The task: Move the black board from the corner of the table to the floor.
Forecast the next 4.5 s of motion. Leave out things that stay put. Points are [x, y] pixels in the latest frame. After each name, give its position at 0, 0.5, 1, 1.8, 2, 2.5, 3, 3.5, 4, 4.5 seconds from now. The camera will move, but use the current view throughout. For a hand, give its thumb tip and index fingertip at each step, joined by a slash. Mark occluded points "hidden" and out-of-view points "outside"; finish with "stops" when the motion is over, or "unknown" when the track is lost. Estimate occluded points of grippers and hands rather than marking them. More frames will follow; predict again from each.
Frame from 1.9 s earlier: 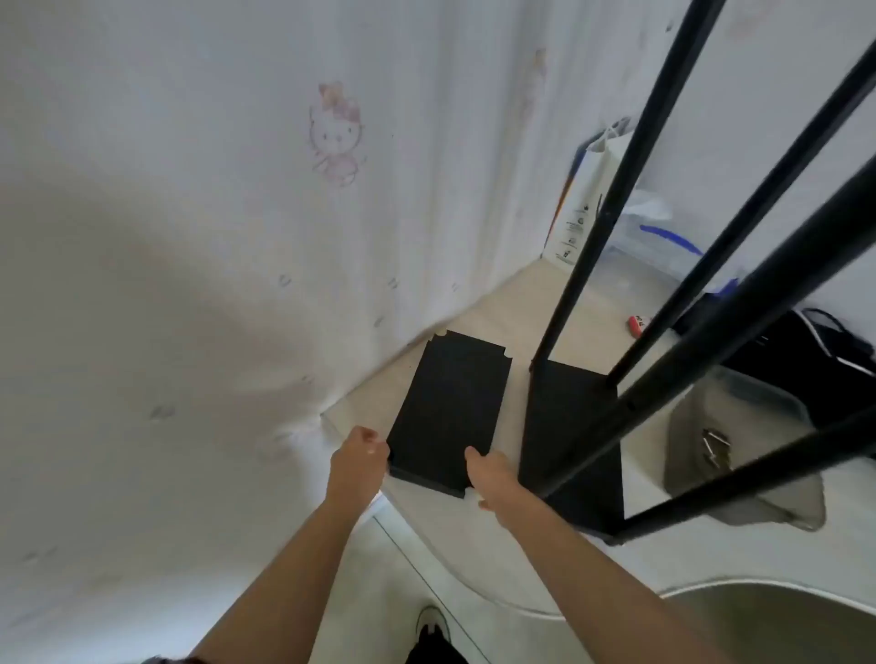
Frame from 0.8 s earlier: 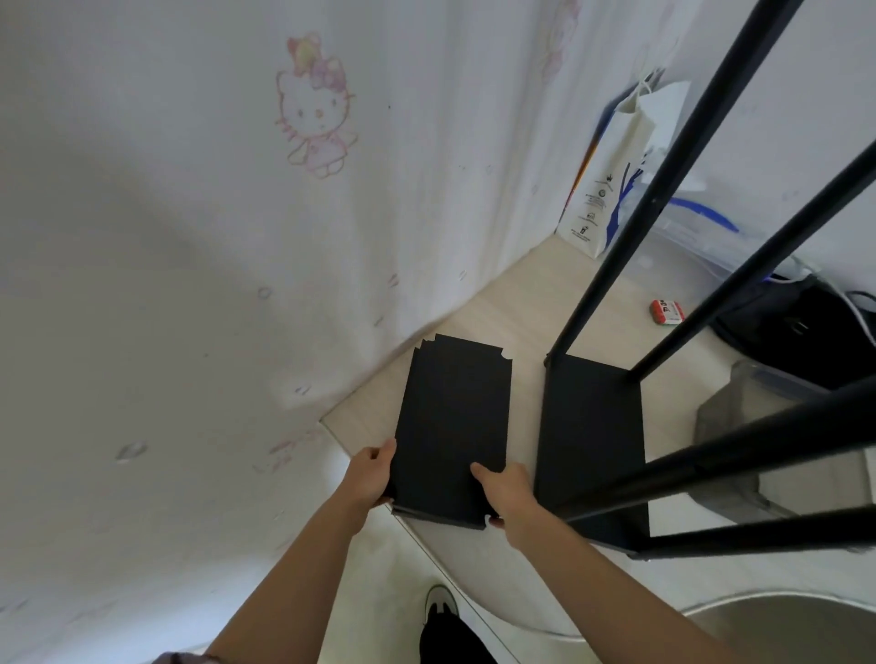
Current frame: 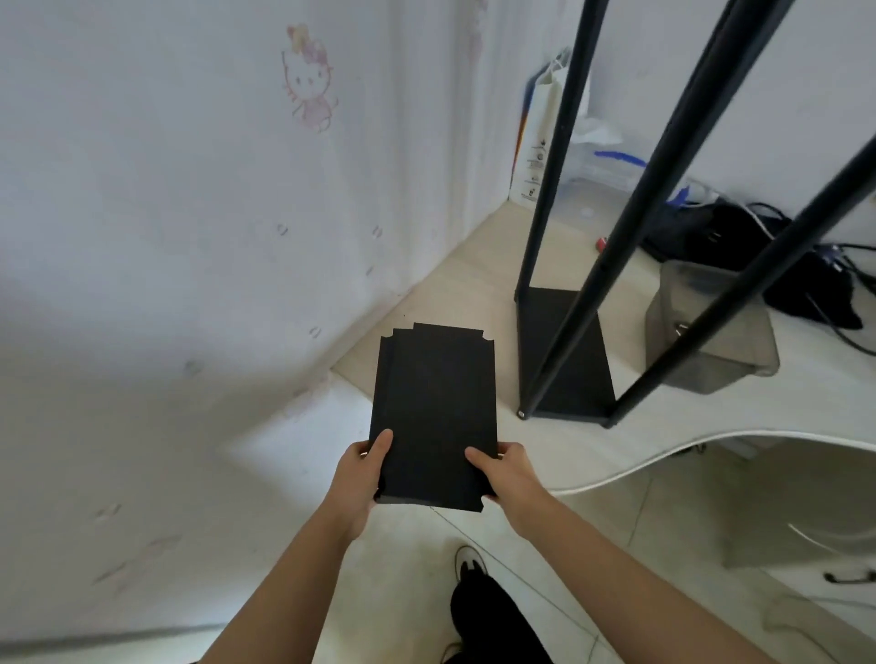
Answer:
stack of black notched boards: [435, 416] [478, 516] outside outside outside outside outside outside outside outside
left hand: [386, 432]/[388, 447] [433, 546]/[417, 538] outside/[611, 663] outside outside outside outside outside outside outside
right hand: [467, 450]/[487, 450] [516, 573]/[540, 557] outside outside outside outside outside outside outside outside

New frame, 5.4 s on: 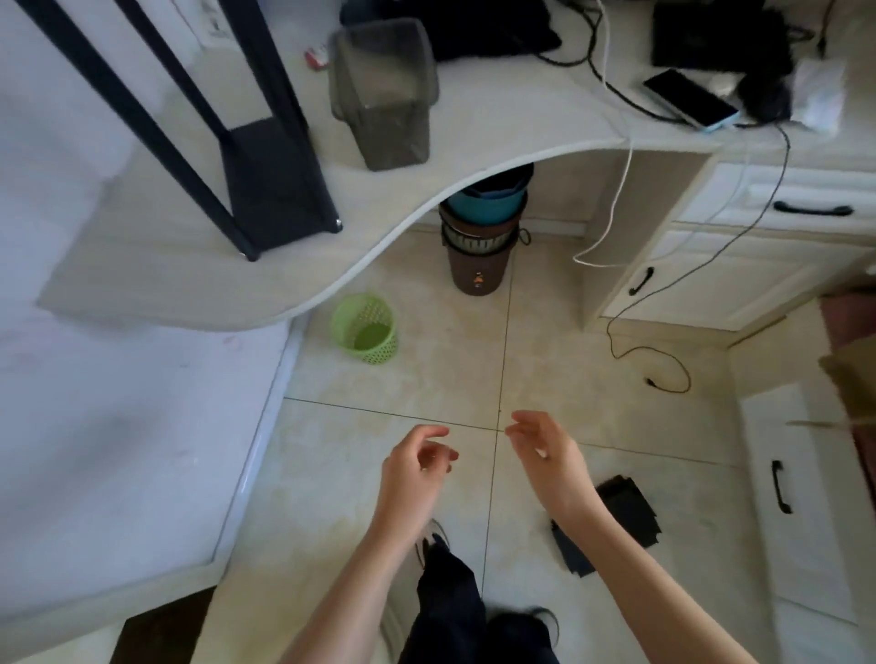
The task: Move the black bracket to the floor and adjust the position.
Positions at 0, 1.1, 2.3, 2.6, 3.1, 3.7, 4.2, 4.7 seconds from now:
black four-pole bracket with base: [278, 185] [278, 185] [268, 184] [269, 212] [315, 282] [534, 437] [662, 613] outside
left hand: [439, 449]/[449, 435] [35, 34]/outside outside outside outside outside outside unknown
right hand: [516, 431]/[512, 415] outside outside outside outside outside outside unknown

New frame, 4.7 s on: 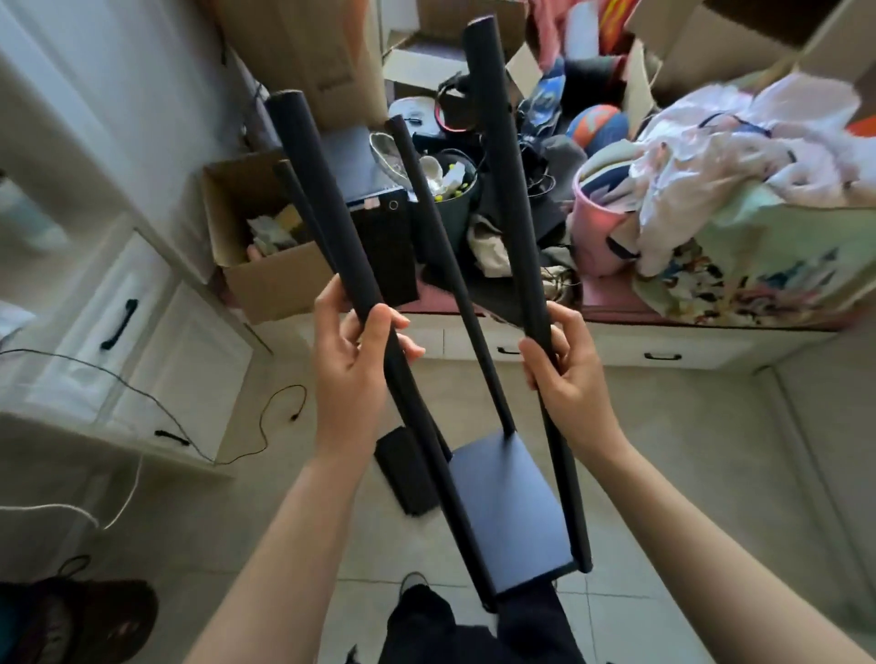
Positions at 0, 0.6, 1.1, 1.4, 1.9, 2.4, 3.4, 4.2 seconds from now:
black four-pole bracket with base: [508, 511] [659, 464] [603, 421] [568, 404] [549, 408] [547, 412] [544, 422] [558, 434]
left hand: [387, 299]/[366, 266] [599, 336]/[588, 325] [569, 370]/[563, 356] [549, 379]/[547, 367] [528, 409]/[527, 403] [527, 419]/[521, 411] [532, 468]/[527, 445] [527, 473]/[523, 461]
right hand: [523, 338]/[529, 306] [672, 350]/[672, 339] [625, 347]/[633, 343] [605, 356]/[609, 355] [588, 398]/[590, 391] [588, 408]/[588, 402] [597, 465]/[597, 454] [596, 463]/[585, 447]

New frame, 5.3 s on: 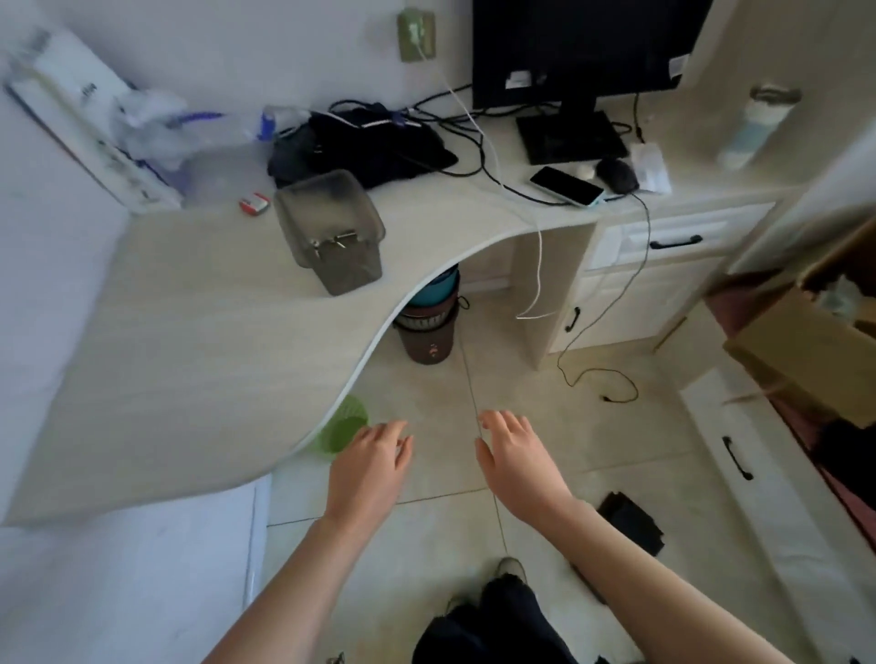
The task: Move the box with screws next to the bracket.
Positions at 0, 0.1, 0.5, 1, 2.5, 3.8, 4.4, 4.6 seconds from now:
translucent gray box with screws: [333, 233] [333, 233] [333, 233] [333, 222] [352, 260] [669, 560] outside outside
left hand: [406, 445]/[404, 430] [385, 418]/[381, 407] [325, 314]/[321, 304] [298, 226]/[294, 222] [311, 203]/[299, 212] [621, 487]/[613, 475] [820, 626]/[812, 608] outside
right hand: [480, 436]/[480, 409] [457, 405]/[457, 384] [395, 313]/[391, 300] [352, 256]/[351, 262] [379, 258]/[380, 268] [807, 652]/[808, 655] outside outside

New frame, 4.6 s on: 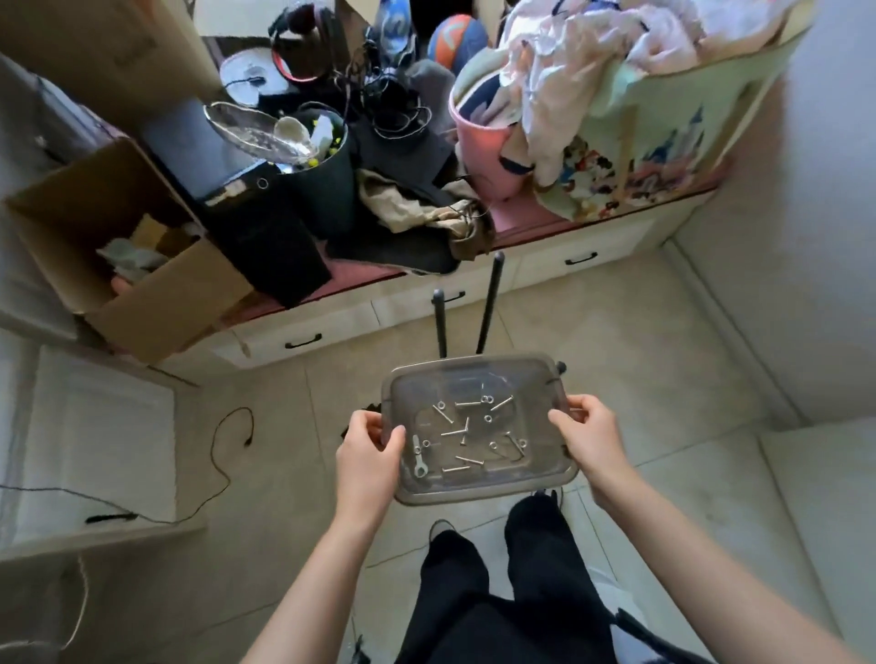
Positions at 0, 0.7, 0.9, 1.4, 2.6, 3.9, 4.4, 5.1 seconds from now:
translucent gray box with screws: [478, 429] [662, 351] [697, 339] [689, 348] [579, 385] stops
left hand: [398, 426]/[385, 425] [590, 344]/[585, 343] [631, 334]/[623, 336] [645, 351]/[635, 357] [561, 400]/[561, 407] [556, 394]/[558, 389] [552, 396]/[548, 386] [529, 427]/[532, 420]
right hand: [551, 413]/[554, 404] [725, 346]/[728, 337] [759, 332]/[762, 322] [739, 337]/[738, 331] [602, 361]/[599, 355] [596, 378]/[594, 370] [594, 374]/[592, 374] [571, 388]/[567, 378]

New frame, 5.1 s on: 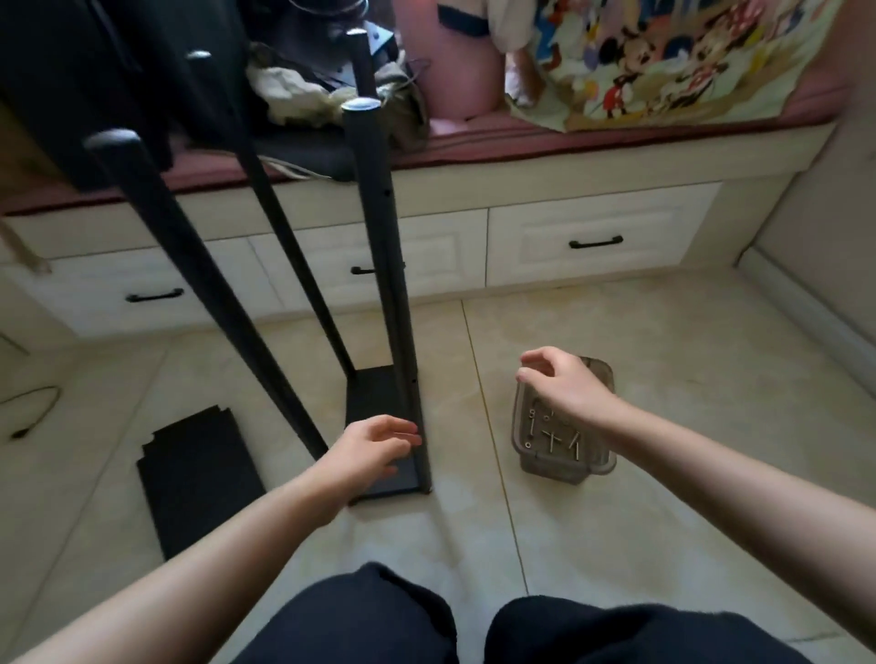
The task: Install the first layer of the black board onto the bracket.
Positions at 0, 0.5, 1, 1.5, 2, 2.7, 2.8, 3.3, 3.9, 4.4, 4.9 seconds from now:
black four-pole bracket with base: [385, 430] [385, 430] [385, 430] [388, 431] [390, 446] [388, 452] [386, 454] [385, 451] [363, 452] stops
left hand: [406, 447]/[418, 433] [285, 401]/[277, 402] [306, 395]/[314, 369] [321, 416]/[319, 411] [422, 403]/[412, 409] [246, 372]/[234, 367] [232, 350]/[206, 328] [208, 352]/[201, 333] [210, 382]/[200, 365] [146, 427]/[146, 417] [117, 526]/[121, 524]
right hand: [518, 367]/[518, 356] [434, 353]/[432, 333] [400, 359]/[384, 339] [402, 339]/[391, 313] [441, 298]/[445, 298] [388, 398]/[402, 376] [387, 396]/[414, 383] [399, 359]/[420, 353] [401, 349]/[409, 339] [369, 415]/[380, 421] [260, 511]/[267, 519]

